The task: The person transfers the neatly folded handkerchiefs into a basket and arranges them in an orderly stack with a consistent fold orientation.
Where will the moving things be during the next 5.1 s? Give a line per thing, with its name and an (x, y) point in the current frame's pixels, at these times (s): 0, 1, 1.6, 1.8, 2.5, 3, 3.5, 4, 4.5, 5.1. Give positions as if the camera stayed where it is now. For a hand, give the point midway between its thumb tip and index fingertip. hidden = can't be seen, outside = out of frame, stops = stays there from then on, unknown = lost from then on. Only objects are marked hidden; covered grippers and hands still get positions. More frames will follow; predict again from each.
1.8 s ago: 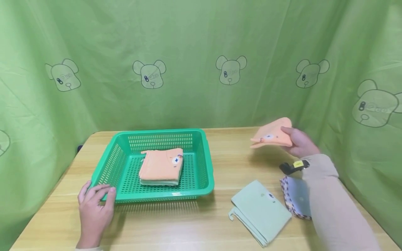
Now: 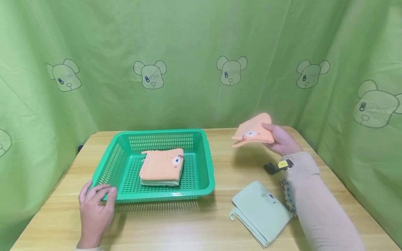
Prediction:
folded orange bear handkerchief: (254, 130) (238, 127) (230, 126) (228, 125) (219, 125) (213, 127) (206, 128) (198, 129) (191, 131) (184, 132)
right hand: (268, 123) (251, 118) (244, 117) (241, 117) (232, 117) (226, 118) (219, 120) (211, 121) (206, 124) (198, 124)

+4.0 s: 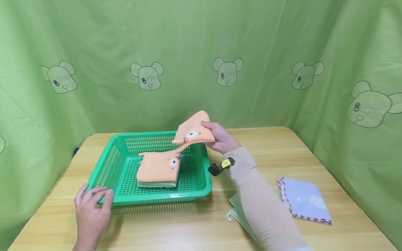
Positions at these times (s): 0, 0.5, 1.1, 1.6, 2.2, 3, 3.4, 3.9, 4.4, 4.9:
folded orange bear handkerchief: (195, 130) (188, 132) (181, 133) (177, 131) (169, 142) (165, 148) (164, 154) (164, 156) (161, 161) (159, 159)
right hand: (208, 122) (203, 125) (196, 125) (191, 123) (181, 133) (179, 140) (178, 149) (183, 150) (176, 153) (179, 154)

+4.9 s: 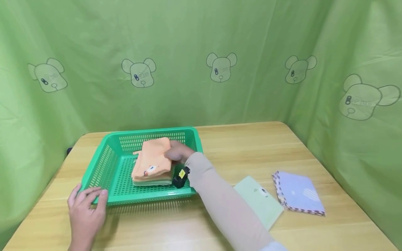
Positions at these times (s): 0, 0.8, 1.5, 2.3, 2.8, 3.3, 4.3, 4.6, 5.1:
right hand: (174, 152) (185, 148) (185, 146) (180, 141) (176, 137) (191, 133) (235, 142) (243, 148) (254, 167)

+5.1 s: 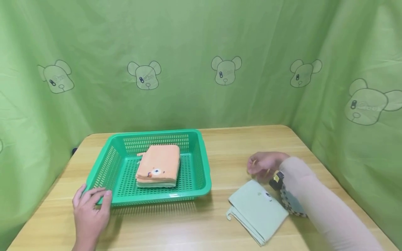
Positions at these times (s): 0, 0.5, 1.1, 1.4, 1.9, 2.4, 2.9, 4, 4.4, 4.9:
folded light green handkerchief: (258, 211) (257, 210) (247, 176) (241, 159) (240, 159) (240, 154) (240, 149) (239, 141) (240, 139) (237, 135)
right hand: (257, 171) (259, 183) (259, 157) (267, 146) (261, 161) (258, 152) (258, 144) (255, 134) (253, 131) (250, 125)

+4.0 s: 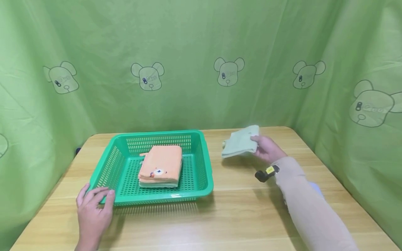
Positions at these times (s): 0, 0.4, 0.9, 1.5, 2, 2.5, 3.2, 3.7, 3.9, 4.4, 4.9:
folded light green handkerchief: (241, 142) (241, 139) (238, 135) (232, 132) (227, 130) (219, 127) (203, 128) (194, 129) (190, 129) (183, 130) (177, 129)
right hand: (258, 136) (256, 132) (252, 126) (248, 124) (244, 123) (236, 119) (223, 120) (213, 121) (210, 121) (204, 122) (199, 121)

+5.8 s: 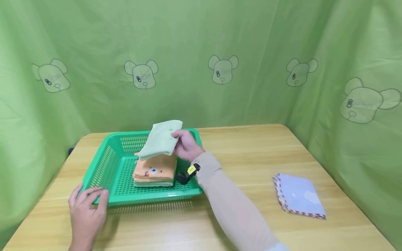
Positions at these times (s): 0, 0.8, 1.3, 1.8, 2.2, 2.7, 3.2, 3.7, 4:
folded light green handkerchief: (161, 139) (149, 144) (150, 151) (152, 156) stops
right hand: (179, 131) (168, 139) (167, 145) (174, 154) (177, 154) (178, 154) (186, 148) (189, 142) (186, 137)

